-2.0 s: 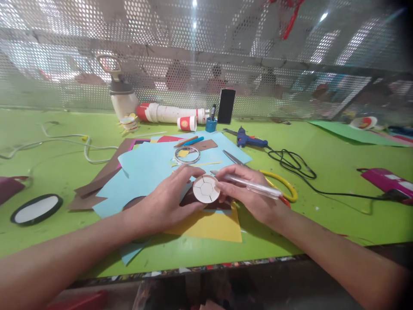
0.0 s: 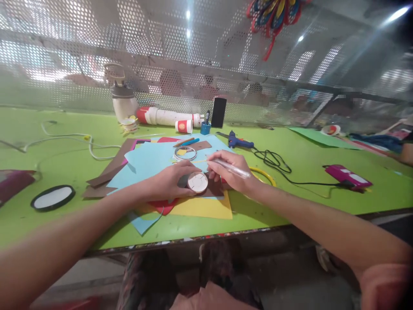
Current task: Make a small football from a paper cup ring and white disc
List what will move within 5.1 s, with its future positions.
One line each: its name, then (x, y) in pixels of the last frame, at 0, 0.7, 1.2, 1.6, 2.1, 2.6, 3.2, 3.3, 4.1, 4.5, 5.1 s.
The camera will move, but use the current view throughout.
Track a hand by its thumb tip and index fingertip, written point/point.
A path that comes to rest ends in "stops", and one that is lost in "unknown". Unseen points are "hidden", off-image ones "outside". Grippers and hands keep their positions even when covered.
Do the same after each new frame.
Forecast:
left hand: (196, 192)/(204, 175) (199, 190)/(205, 174) (199, 191)/(203, 166) stops
right hand: (208, 164)/(208, 162) (218, 164)/(216, 170) (217, 166)/(215, 171) (218, 167)/(214, 174) (212, 177)/(213, 182) stops

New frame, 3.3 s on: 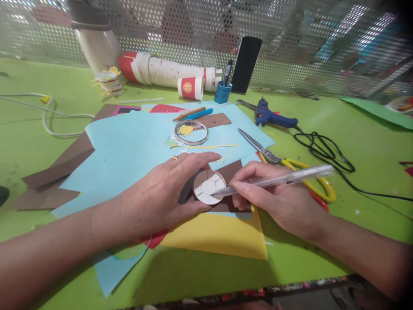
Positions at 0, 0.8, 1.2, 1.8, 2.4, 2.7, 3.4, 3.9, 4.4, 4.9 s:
right hand: (232, 185)/(236, 193) (232, 184)/(236, 194) (232, 184)/(236, 194) (232, 185)/(235, 193) (233, 187)/(236, 197) (233, 187)/(237, 197) (233, 187)/(236, 197) (233, 189)/(237, 199) (234, 186)/(238, 196) (233, 191)/(238, 201)

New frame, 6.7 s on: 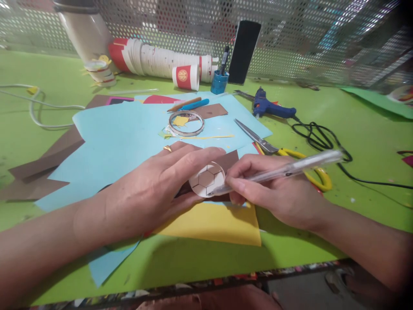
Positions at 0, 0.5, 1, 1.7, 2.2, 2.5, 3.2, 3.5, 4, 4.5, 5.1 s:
clear silver pen: (276, 174) (276, 176) (299, 151) (275, 177) (304, 155) (283, 150) (271, 164) (268, 167) stops
left hand: (202, 193)/(223, 156) (204, 194)/(223, 156) (203, 190)/(214, 147) (203, 189)/(209, 144) (202, 203)/(213, 147) (202, 195)/(211, 147) (204, 195)/(213, 150) stops
right hand: (228, 183)/(233, 191) (227, 186)/(232, 194) (254, 142)/(240, 154) (231, 172)/(221, 173) (251, 153)/(237, 168) (246, 148)/(240, 168) (230, 167)/(233, 178) (227, 171)/(232, 182) stops

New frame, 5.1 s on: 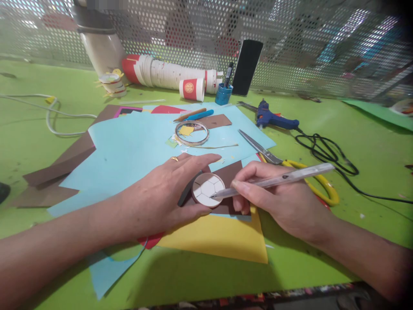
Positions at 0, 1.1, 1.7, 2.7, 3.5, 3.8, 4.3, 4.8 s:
right hand: (232, 183)/(236, 193) (232, 186)/(239, 197) (231, 183)/(237, 194) (232, 186)/(239, 198) (231, 185)/(236, 195) (231, 187)/(238, 199) (234, 184)/(238, 194) (232, 189)/(240, 201)

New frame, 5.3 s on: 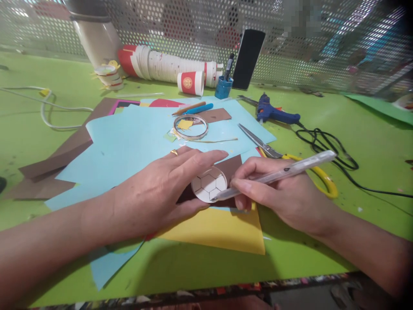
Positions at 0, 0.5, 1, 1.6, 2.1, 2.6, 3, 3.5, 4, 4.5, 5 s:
white football-pattern disc on paper cup ring: (210, 184) (210, 185) (210, 185) (211, 185) (210, 186) (210, 185) (210, 184) (214, 185) (218, 175) (218, 183) (226, 169)
clear silver pen: (273, 177) (276, 177) (278, 175) (276, 179) (276, 175) (275, 178) (292, 156) (282, 171) (283, 169) (289, 169) (291, 162)
left hand: (209, 198)/(222, 157) (208, 200)/(225, 158) (210, 199)/(228, 159) (211, 201)/(228, 160) (212, 199)/(227, 160) (211, 198)/(228, 160) (204, 195)/(223, 156) (214, 201)/(234, 154) (214, 197)/(219, 140) (214, 203)/(225, 169) (208, 186)/(225, 155)
right hand: (232, 183)/(239, 193) (231, 183)/(239, 195) (232, 181)/(238, 192) (231, 187)/(237, 197) (233, 178)/(239, 190) (232, 183)/(241, 194) (256, 149)/(247, 159) (235, 170)/(230, 161) (234, 175)/(235, 164) (245, 164)/(239, 161) (242, 162)/(244, 155)

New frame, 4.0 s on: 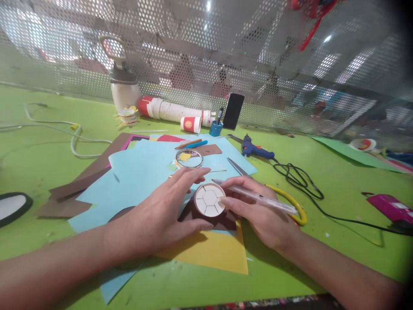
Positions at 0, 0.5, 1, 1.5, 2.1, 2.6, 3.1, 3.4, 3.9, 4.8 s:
white football-pattern disc on paper cup ring: (210, 200) (210, 206) (216, 195) (208, 201) (207, 208) (205, 203) stops
clear silver pen: (255, 196) (258, 197) (260, 191) (261, 205) (253, 203) (256, 196) (255, 194) (255, 194) (255, 199) (255, 202)
left hand: (207, 219)/(211, 173) (207, 224)/(215, 195) (202, 209)/(215, 184) (209, 215)/(213, 184) (210, 222)/(217, 199) (205, 216)/(208, 193) (203, 214)/(211, 195) (203, 214)/(211, 197) (202, 214)/(210, 195) (201, 214)/(210, 199)
right hand: (221, 200)/(223, 191) (228, 192)/(225, 189) (227, 190)/(230, 184) (218, 204)/(223, 197) (216, 204)/(220, 196) (227, 190)/(226, 185) (228, 194)/(221, 203) (229, 198)/(225, 198) (225, 196)/(225, 206) (221, 201)/(225, 212)

